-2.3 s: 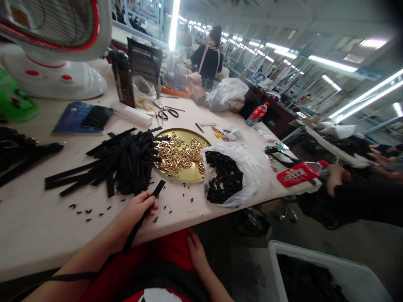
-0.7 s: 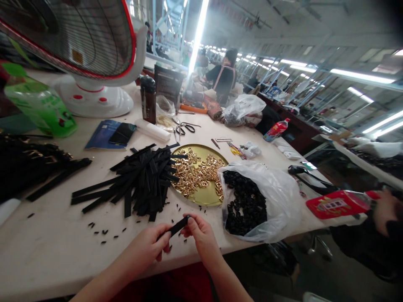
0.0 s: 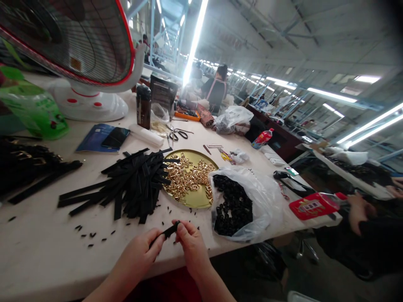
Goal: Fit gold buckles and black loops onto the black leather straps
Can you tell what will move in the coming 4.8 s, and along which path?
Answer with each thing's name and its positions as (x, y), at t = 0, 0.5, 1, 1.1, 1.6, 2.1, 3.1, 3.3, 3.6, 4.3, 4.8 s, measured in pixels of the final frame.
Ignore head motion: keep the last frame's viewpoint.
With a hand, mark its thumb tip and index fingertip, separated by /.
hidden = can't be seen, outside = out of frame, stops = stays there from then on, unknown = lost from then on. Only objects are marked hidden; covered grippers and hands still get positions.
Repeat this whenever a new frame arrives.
black leather strap: (164, 235) (170, 236) (163, 216) (164, 217) (153, 228) (160, 232) (166, 245) (167, 242) (167, 245) (167, 249) (171, 244)
gold buckle: hidden hidden hidden hidden (169, 224) (174, 231) (166, 251) (163, 244) (163, 247) (165, 251) hidden
left hand: (166, 237)/(164, 248) (172, 241)/(175, 234) (167, 221)/(162, 228) (168, 223)/(162, 231) (172, 222)/(169, 228) (168, 232)/(166, 239) (171, 248)/(163, 257) (172, 247)/(162, 256) (173, 250)/(163, 259) (170, 257)/(161, 266) (172, 248)/(172, 247)
right hand: (179, 225)/(173, 222) (178, 227)/(172, 224) (197, 191)/(194, 189) (197, 187)/(195, 187) (168, 233)/(169, 230) (180, 230)/(177, 232) (173, 237)/(172, 245) (170, 241)/(170, 246) (171, 245)/(170, 247) (169, 249)/(169, 251) (188, 237)/(183, 239)

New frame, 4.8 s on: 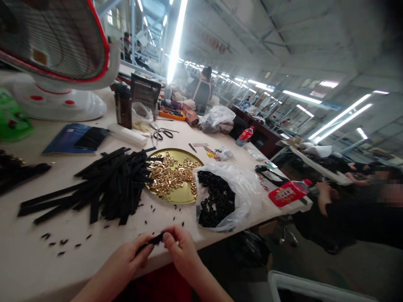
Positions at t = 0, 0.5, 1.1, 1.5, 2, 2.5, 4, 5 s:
black leather strap: (153, 241) (154, 236) (151, 234) (150, 241) (147, 243) (145, 263) (146, 270) (144, 269)
small black loop: hidden hidden (169, 225) (158, 237) (155, 240) (152, 260) hidden hidden
left hand: (154, 244)/(155, 243) (159, 239)/(158, 244) (158, 234)/(158, 242) (157, 241)/(154, 251) (151, 242)/(146, 241) (152, 255)/(146, 261) (144, 272)/(153, 272) (142, 274)/(153, 261)
right hand: (170, 231)/(166, 235) (210, 198)/(210, 198) (173, 221)/(169, 225) (160, 235)/(162, 232) (168, 228)/(157, 237) (152, 259)/(151, 260) (158, 266)/(150, 270) (156, 266)/(152, 265)

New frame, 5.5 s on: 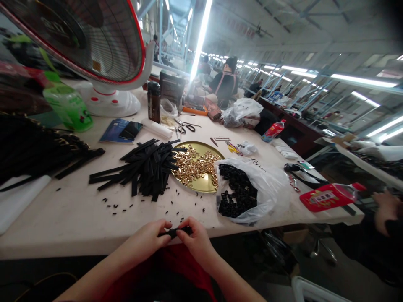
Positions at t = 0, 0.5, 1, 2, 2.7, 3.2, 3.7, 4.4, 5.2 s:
black leather strap: (170, 233) (175, 232) (176, 230) (174, 208) (165, 204) stops
black leather strap: hidden hidden hidden hidden (134, 142) (166, 211) (186, 216) (180, 225) (181, 216)
left hand: (170, 238)/(175, 232) (170, 237)/(173, 240) (175, 233)/(178, 236) (170, 201)/(168, 208) (145, 157)/(141, 160) (158, 206)/(161, 204) (189, 222)/(190, 222) (188, 220)/(190, 225) (185, 215)/(187, 221)
right hand: (180, 234)/(179, 232) (181, 236)/(181, 229) (181, 235)/(181, 232) (180, 212)/(176, 201) (184, 208)/(184, 195) (202, 208)/(196, 207) (206, 200)/(199, 198) (229, 189)/(228, 189) (196, 207)/(195, 206)

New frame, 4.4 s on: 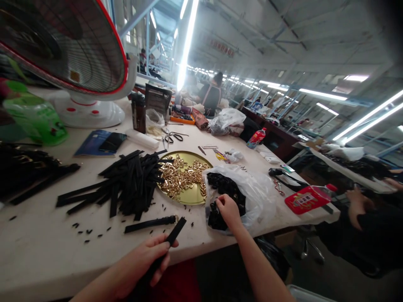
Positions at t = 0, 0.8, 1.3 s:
black leather strap: (165, 247) (167, 236) (164, 242)
right hand: (218, 199)/(218, 199) (184, 223)/(183, 223) (187, 222)/(189, 226)

